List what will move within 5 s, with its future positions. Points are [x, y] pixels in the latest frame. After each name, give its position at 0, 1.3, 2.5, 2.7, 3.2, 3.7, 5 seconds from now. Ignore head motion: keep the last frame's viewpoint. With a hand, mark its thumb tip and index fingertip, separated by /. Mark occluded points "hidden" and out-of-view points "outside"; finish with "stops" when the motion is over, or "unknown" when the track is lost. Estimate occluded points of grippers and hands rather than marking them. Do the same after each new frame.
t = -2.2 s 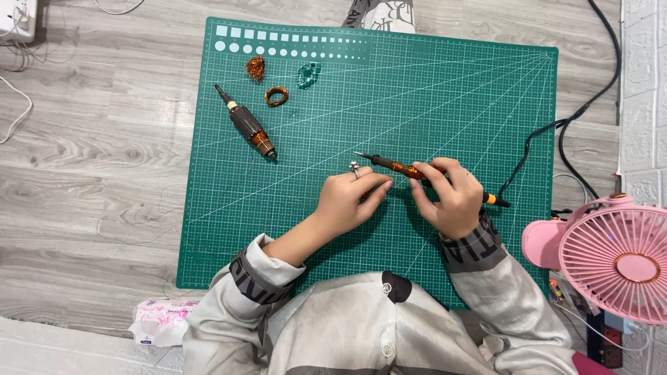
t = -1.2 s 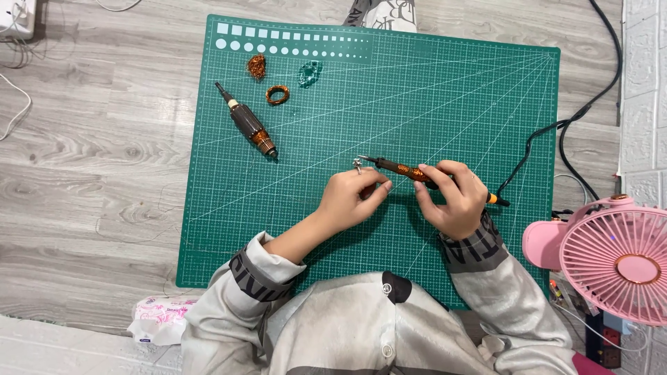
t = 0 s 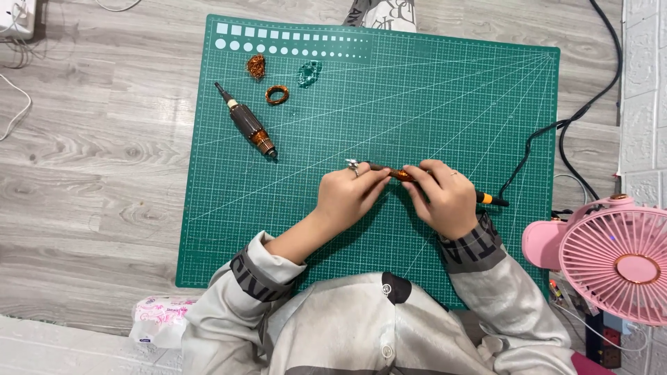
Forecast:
left hand: [386, 179]/[385, 175] [379, 183]/[380, 179] [375, 177]/[372, 178] [379, 178]/[375, 176] [386, 182]/[385, 184] [381, 185]/[380, 181] [386, 175]/[387, 170]
right hand: [406, 181]/[408, 164] [407, 189]/[409, 176] [399, 178]/[399, 166] [408, 171]/[409, 156] [416, 179]/[420, 159] [405, 191]/[403, 177] [407, 174]/[422, 165]

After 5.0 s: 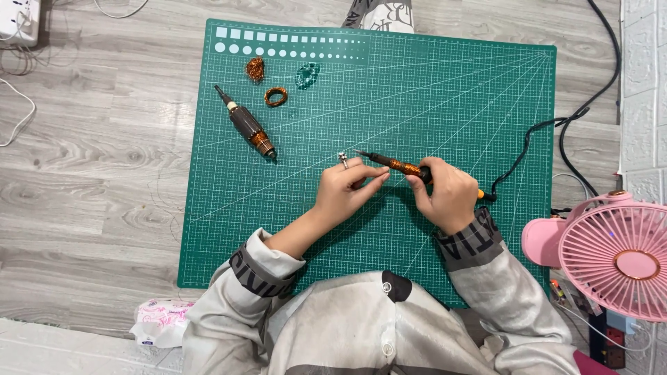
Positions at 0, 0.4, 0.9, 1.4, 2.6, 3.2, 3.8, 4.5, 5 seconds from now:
soldering iron wrapped with copper wire: [419, 172] [421, 178] [401, 203] [409, 179] [402, 204] [409, 172] [416, 167] [414, 178] [416, 180]
left hand: [385, 176]/[386, 171] [389, 186]/[391, 186] [366, 205]/[366, 200] [377, 170]/[375, 176] [376, 206]/[377, 203] [380, 172]/[377, 172] [381, 171]/[382, 166] [380, 181]/[377, 179] [384, 188]/[380, 190]
right hand: [406, 175]/[421, 165] [408, 185]/[420, 171] [390, 209]/[396, 193] [398, 184]/[406, 171] [399, 213]/[398, 194] [406, 179]/[411, 156] [406, 173]/[423, 161] [404, 187]/[419, 169] [404, 188]/[420, 169]

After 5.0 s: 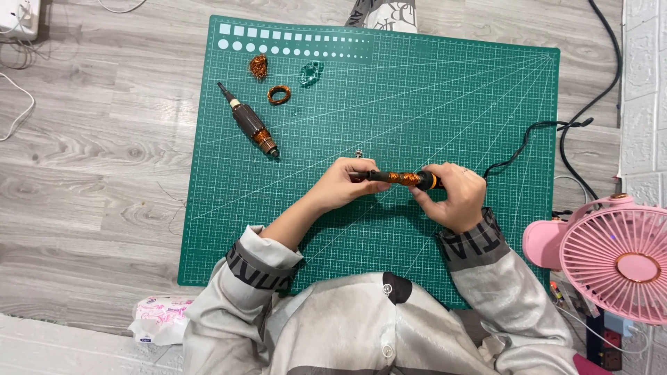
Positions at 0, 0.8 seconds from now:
left hand: [387, 188]/[382, 189] [366, 173]/[364, 169]

